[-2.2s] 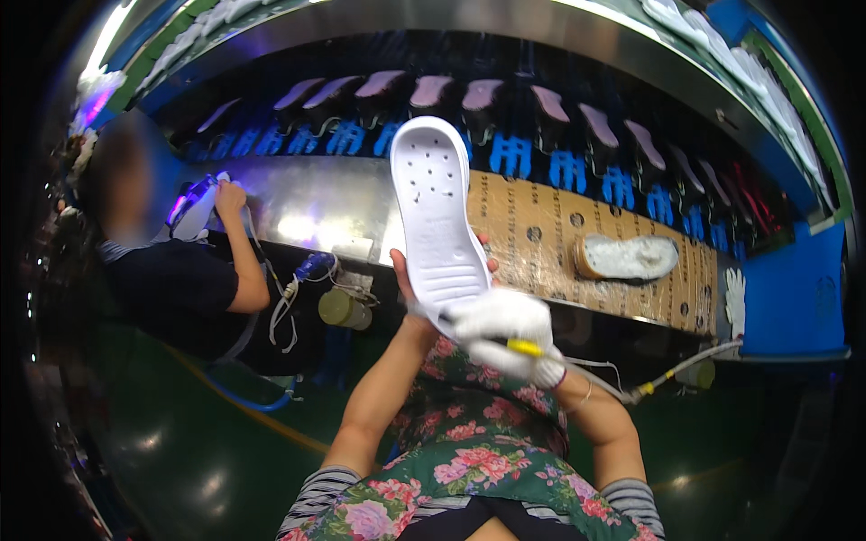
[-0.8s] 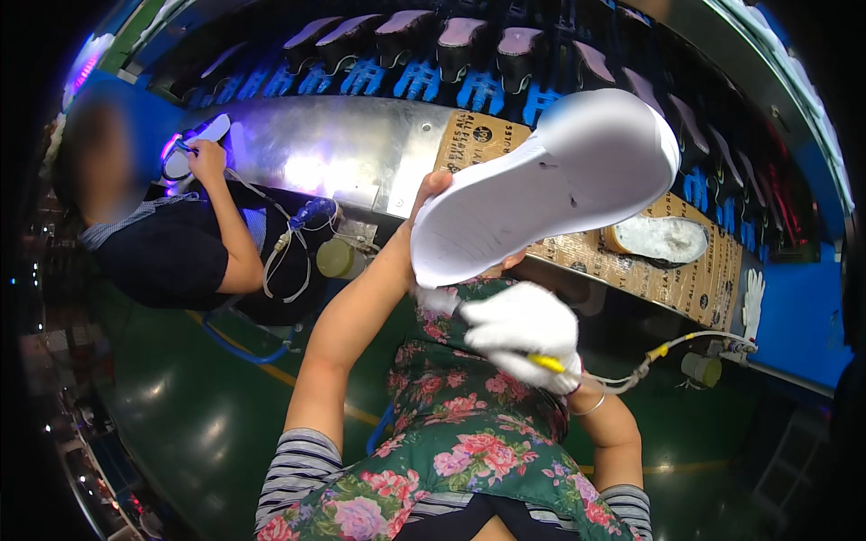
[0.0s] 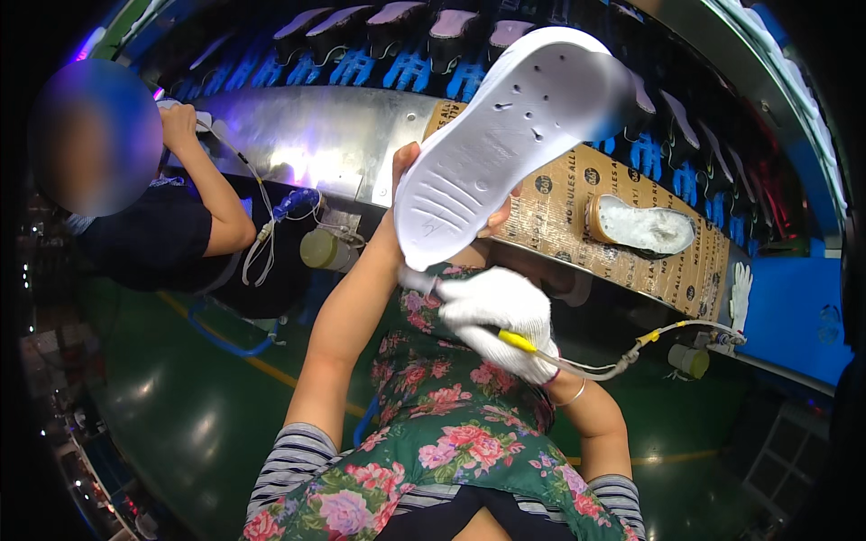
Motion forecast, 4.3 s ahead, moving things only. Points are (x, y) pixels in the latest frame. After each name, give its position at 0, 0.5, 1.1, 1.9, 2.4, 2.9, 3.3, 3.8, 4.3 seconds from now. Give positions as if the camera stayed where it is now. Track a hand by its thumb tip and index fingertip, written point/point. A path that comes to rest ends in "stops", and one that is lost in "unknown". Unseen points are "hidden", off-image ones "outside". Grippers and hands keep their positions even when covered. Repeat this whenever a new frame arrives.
white shoe sole: (498, 146) (491, 187) (492, 173) hidden hidden hidden hidden hidden hidden
white shoe sole: hidden outside outside outside outside outside (385, 252) (451, 283) (473, 260)
yellow-handled glue brush with hose: (490, 326) (569, 239) (632, 295) (609, 287) (601, 281) (571, 263) (599, 267) (506, 272) (507, 266)
left hand: (392, 136)/(516, 163) (422, 177)/(504, 182) (401, 187)/(504, 174) unknown
right hand: (459, 322)/(449, 314) (537, 229)/(536, 215) (613, 298)/(620, 288) (595, 277)/(599, 266) (589, 272)/(590, 259) (556, 259)/(556, 245) (580, 258)/(584, 235) (480, 279)/(479, 265) (491, 253)/(475, 227)

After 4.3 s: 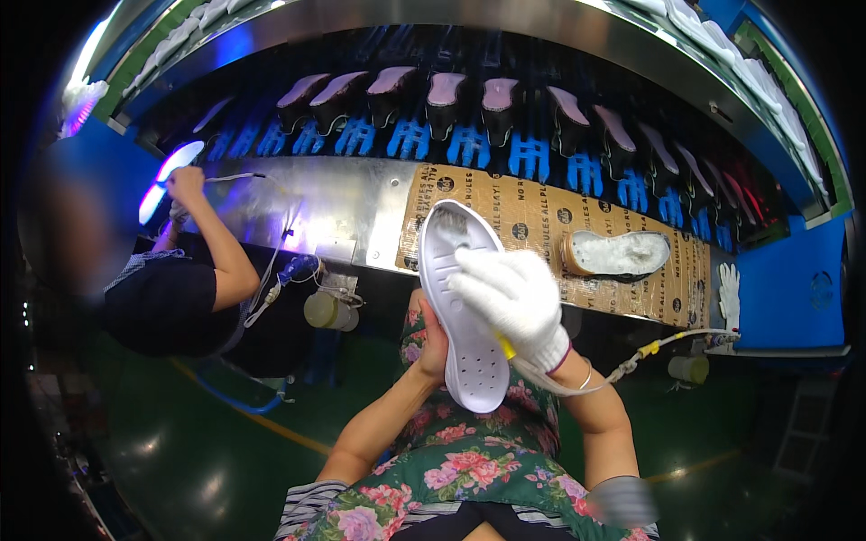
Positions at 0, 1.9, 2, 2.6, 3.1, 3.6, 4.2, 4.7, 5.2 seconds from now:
white shoe sole: (463, 308) (390, 240) (390, 238) (448, 233) (470, 241) (410, 262) (460, 291) (448, 295) (416, 264)
yellow-handled glue brush with hose: (490, 308) (473, 346) (474, 347) (463, 369) (470, 330) (517, 283) (501, 286) (481, 312) (461, 327)
left hand: (415, 297)/(475, 277) (333, 239)/(425, 220) (333, 236)/(428, 219) (380, 206)/(473, 233) (446, 205)/(478, 219) (362, 251)/(410, 226) (414, 304)/(470, 279) (407, 313)/(444, 285) (377, 285)/(438, 258)
right hand: (476, 300)/(459, 278) (448, 354)/(436, 343) (446, 349)/(435, 340) (445, 373)/(431, 362) (458, 330)/(449, 320) (501, 285)/(501, 271) (483, 285)/(473, 265) (461, 309)/(451, 291) (444, 331)/(436, 313)

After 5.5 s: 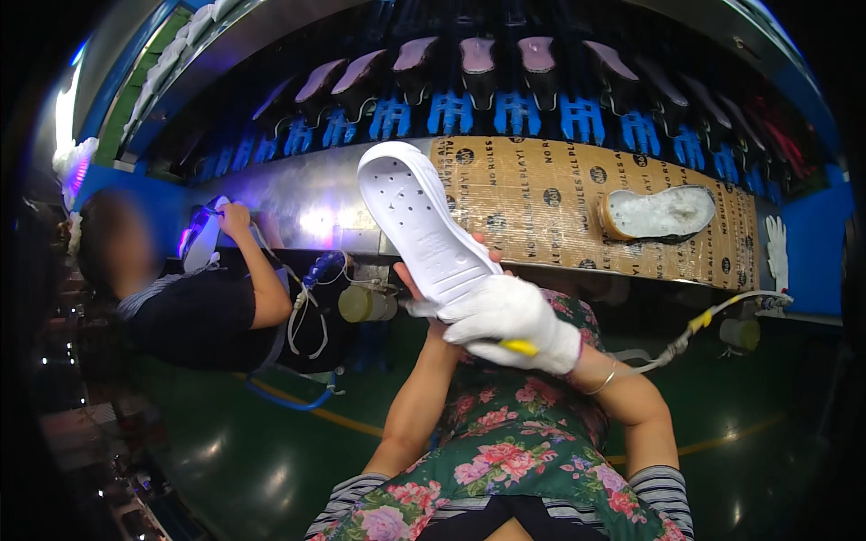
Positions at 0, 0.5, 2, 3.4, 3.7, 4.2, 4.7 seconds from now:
white shoe sole: (426, 233) (423, 215) (504, 194) (461, 169) hidden outside outside
yellow-handled glue brush with hose: (487, 334) (495, 337) (501, 359) (652, 296) (631, 283) (622, 290) (636, 274)
left hand: (388, 268)/(457, 222) (377, 245)/(455, 203) (401, 197)/(514, 193) (340, 230)/(508, 160) outside unknown
right hand: (467, 335)/(458, 328) (468, 334)/(462, 330) (483, 359)/(468, 353) (629, 295)/(631, 281) (613, 279)/(616, 263) (603, 285)/(606, 269) (620, 268)/(624, 254)

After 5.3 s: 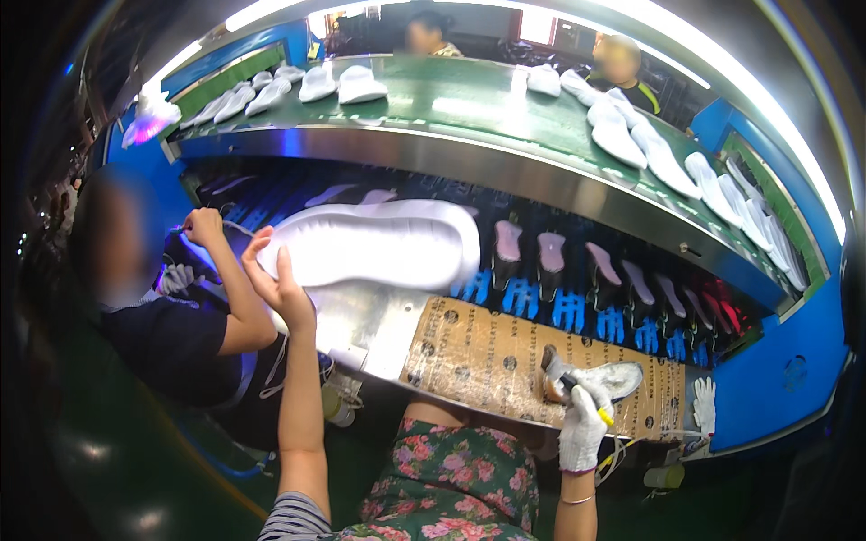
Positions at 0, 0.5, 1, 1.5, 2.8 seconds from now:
white shoe sole: (368, 246) (448, 464) (440, 422) (438, 422) (398, 372)
yellow-handled glue brush with hose: (582, 394) (485, 419) (479, 416) (479, 424) (447, 460)
left hand: (286, 248)/(271, 236) (419, 411)/(453, 412) (395, 399)/(456, 394) (398, 402)/(450, 393) (346, 366)/(425, 366)
right hand: (574, 392)/(580, 381) (470, 426)/(470, 411) (465, 419)/(459, 404) (456, 421)/(448, 406) (426, 459)/(422, 450)

